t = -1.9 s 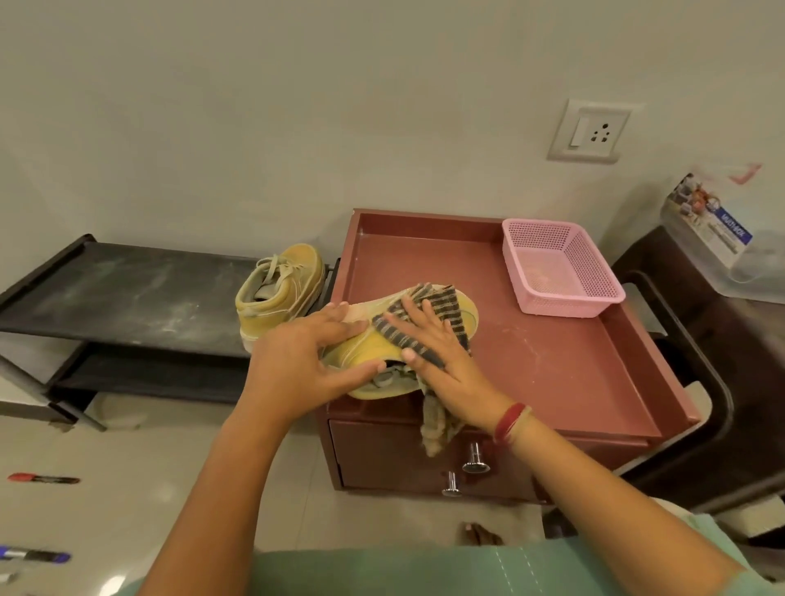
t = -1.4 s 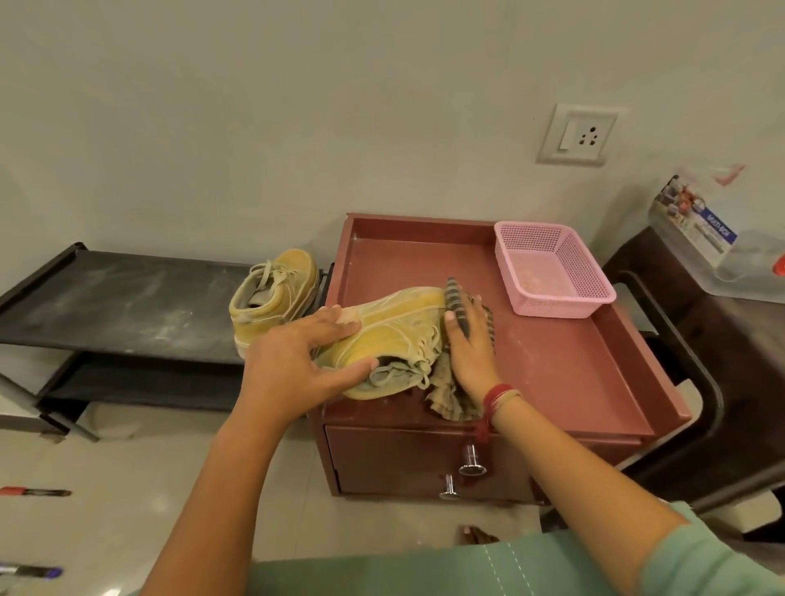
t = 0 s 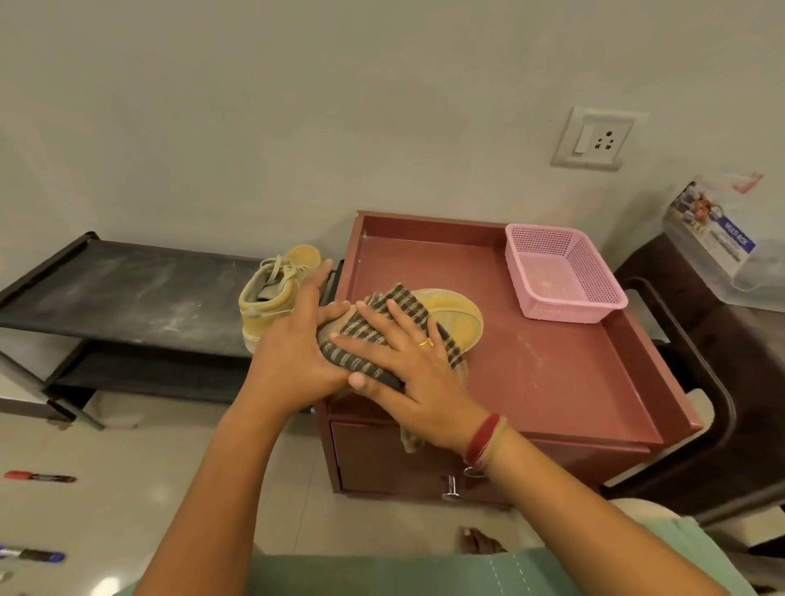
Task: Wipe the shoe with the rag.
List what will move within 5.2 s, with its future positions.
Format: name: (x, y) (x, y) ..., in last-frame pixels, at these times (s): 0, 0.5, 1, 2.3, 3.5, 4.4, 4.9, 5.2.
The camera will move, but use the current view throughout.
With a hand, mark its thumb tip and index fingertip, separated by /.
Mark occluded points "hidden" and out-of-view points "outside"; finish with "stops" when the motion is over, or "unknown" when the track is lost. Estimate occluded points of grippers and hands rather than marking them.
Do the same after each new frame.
yellow sneaker: (405, 334) (397, 334) (396, 333) (400, 328) (375, 342) (437, 310) (446, 313) (431, 321)
striped rag: (390, 342) (460, 344) (476, 351) (471, 355) (443, 333) (541, 292) (477, 293) (476, 301)
left hand: (384, 366)/(336, 259) (384, 367)/(352, 290) (377, 358)/(348, 297) (385, 361)/(348, 301) (355, 338)/(294, 291) (442, 365)/(426, 235) (466, 357)/(433, 236) (448, 366)/(410, 249)
right hand: (352, 371)/(330, 331) (442, 318)/(452, 289) (447, 346)/(449, 316) (459, 318)/(484, 290) (427, 319)/(427, 285) (552, 268)/(549, 234) (484, 307)/(448, 247) (455, 282)/(439, 240)

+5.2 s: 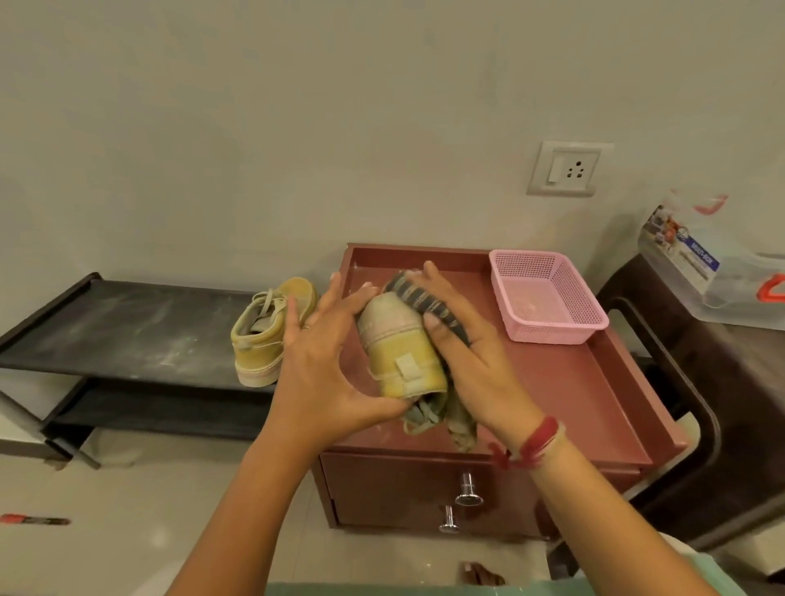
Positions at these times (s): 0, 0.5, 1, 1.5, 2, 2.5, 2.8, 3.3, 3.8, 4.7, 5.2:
yellow sneaker: (401, 349) (378, 360) (364, 361) (334, 364) (315, 385) (343, 387) (362, 370) (355, 376) (348, 374) (340, 369) (359, 367)
striped rag: (439, 329) (391, 326) (404, 339) (395, 340) (378, 344) (379, 350) (410, 337) (386, 342) (385, 344) (370, 349) (415, 338)
left hand: (419, 392)/(380, 283) (390, 395)/(354, 298) (380, 397)/(346, 304) (334, 402)/(291, 319) (316, 428)/(280, 351) (340, 427)/(318, 349) (343, 420)/(325, 356) (363, 414)/(338, 353) (363, 411)/(330, 355) (359, 401)/(302, 303) (356, 402)/(334, 349)
right hand: (419, 312)/(402, 274) (387, 346)/(362, 304) (380, 355)/(368, 303) (372, 320)/(371, 295) (336, 344)/(328, 312) (345, 378)/(330, 341) (383, 343)/(380, 311) (362, 366)/(350, 332) (360, 372)/(348, 335) (342, 383)/(328, 352) (381, 338)/(380, 307)

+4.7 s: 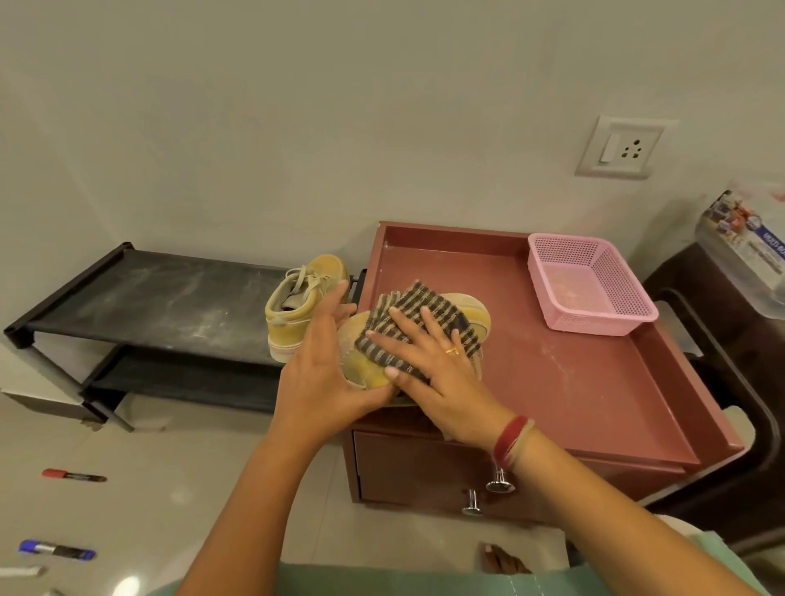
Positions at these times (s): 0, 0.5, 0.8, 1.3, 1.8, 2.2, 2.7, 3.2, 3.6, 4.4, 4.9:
yellow sneaker: (386, 351) (404, 350) (401, 354) (404, 356) (402, 351) (398, 351) (409, 350) (403, 354) (407, 351) stops
striped rag: (417, 332) (460, 323) (454, 326) (449, 327) (472, 342) (455, 329) (475, 347) (458, 330) (473, 342) (490, 322) (475, 347)
left hand: (405, 385)/(349, 281) (402, 385)/(378, 331) (406, 391)/(378, 340) (398, 392)/(378, 343) (384, 397)/(376, 322) (415, 380)/(380, 323) (412, 388)/(388, 331) (414, 387)/(392, 334) (414, 387)/(392, 332) (412, 379)/(390, 325) (411, 382)/(391, 332)
right hand: (388, 365)/(372, 333) (424, 320)/(422, 289) (417, 334)/(414, 299) (423, 333)/(417, 298) (458, 309)/(455, 287) (429, 327)/(423, 298) (463, 305)/(464, 293) (436, 326)/(432, 298) (450, 318)/(451, 287) (477, 299)/(480, 275) (458, 309)/(465, 284)

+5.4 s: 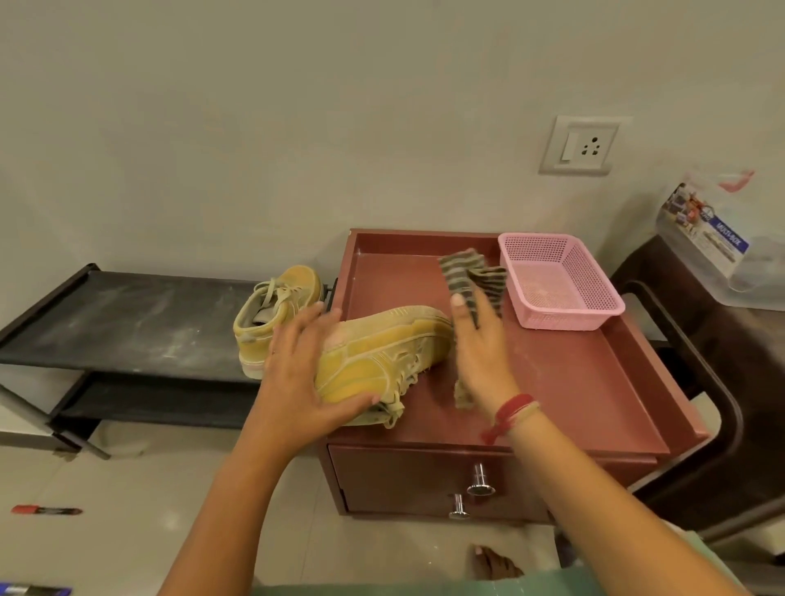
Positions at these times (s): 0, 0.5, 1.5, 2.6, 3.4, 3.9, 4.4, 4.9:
yellow sneaker: (378, 356) (362, 362) (371, 348) (384, 308) (370, 319) (331, 333) (327, 344) (354, 337)
striped rag: (472, 301) (374, 331) (455, 360) (444, 350) (507, 303) (330, 372) (348, 358) (335, 371)
left hand: (380, 395)/(345, 311) (371, 397)/(298, 282) (370, 383)/(317, 300) (356, 328)/(340, 252) (369, 379)/(336, 255) (319, 388)/(285, 315) (332, 396)/(296, 316) (331, 399)/(302, 321)
right hand: (458, 289)/(461, 268) (338, 345)/(335, 304) (441, 332)/(446, 320) (441, 310)/(431, 290) (509, 286)/(503, 269) (326, 424)/(280, 383) (340, 364)/(325, 326) (322, 407)/(302, 364)

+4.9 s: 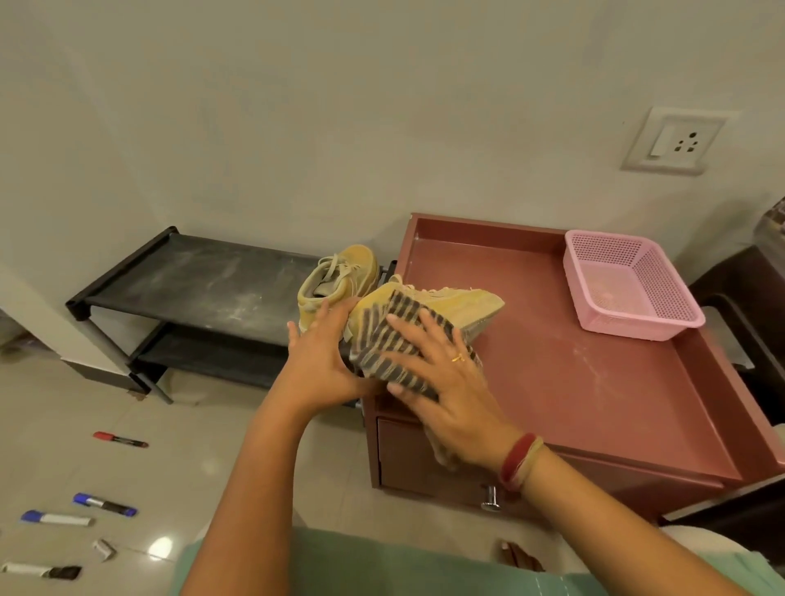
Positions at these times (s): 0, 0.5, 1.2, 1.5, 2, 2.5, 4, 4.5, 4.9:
yellow sneaker: (420, 317) (423, 323) (425, 324) (424, 323) (424, 324) (429, 322) (429, 335) stops
striped rag: (405, 347) (471, 325) (450, 337) (472, 336) (456, 339) (450, 340) (520, 340) (509, 345) (518, 356)
left hand: (394, 374)/(370, 297) (427, 367)/(390, 276) (417, 380)/(390, 288) (416, 373)/(396, 295) (412, 372)/(399, 299) (412, 373)/(401, 301) (401, 379)/(405, 305) (420, 363)/(403, 308) (421, 366)/(403, 311)
right hand: (391, 378)/(374, 336) (457, 297)/(465, 261) (440, 339)/(429, 300) (470, 336)/(453, 293) (463, 362)/(429, 312) (450, 374)/(418, 322) (508, 300)/(504, 285) (494, 326)/(491, 300) (511, 330)/(502, 303)

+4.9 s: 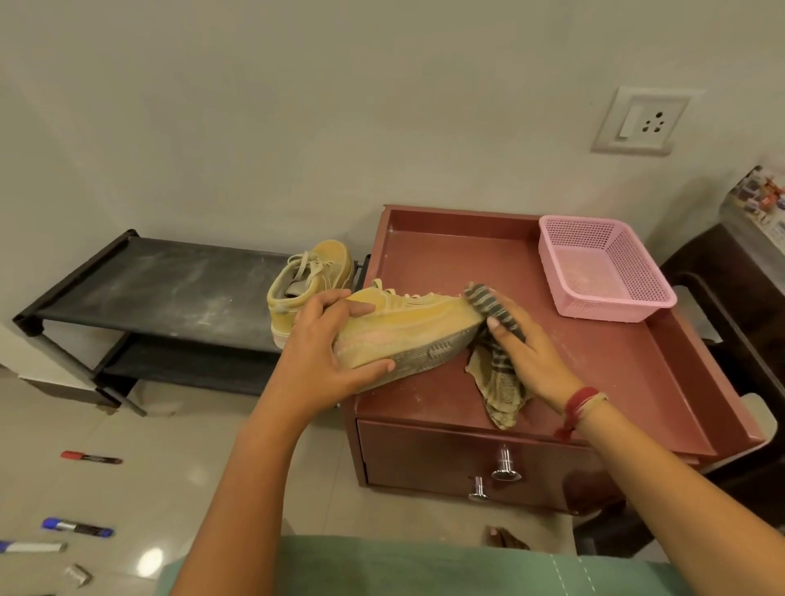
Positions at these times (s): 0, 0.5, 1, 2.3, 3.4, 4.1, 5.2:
yellow sneaker: (402, 332) (407, 330) (398, 319) (374, 326) (398, 335) (413, 320) (422, 353)
striped rag: (495, 347) (504, 338) (390, 327) (429, 329) (494, 324) (496, 307) (491, 325)
left hand: (394, 364)/(375, 308) (391, 373)/(371, 304) (383, 360)/(334, 253) (367, 382)/(342, 279) (357, 386)/(331, 291) (340, 323)/(386, 240) (407, 391)/(373, 296)
right hand: (487, 320)/(478, 293) (507, 300)/(497, 298) (347, 358)/(328, 310) (415, 347)/(415, 296) (505, 292)/(491, 300) (501, 296)/(492, 262) (481, 302)/(476, 276)

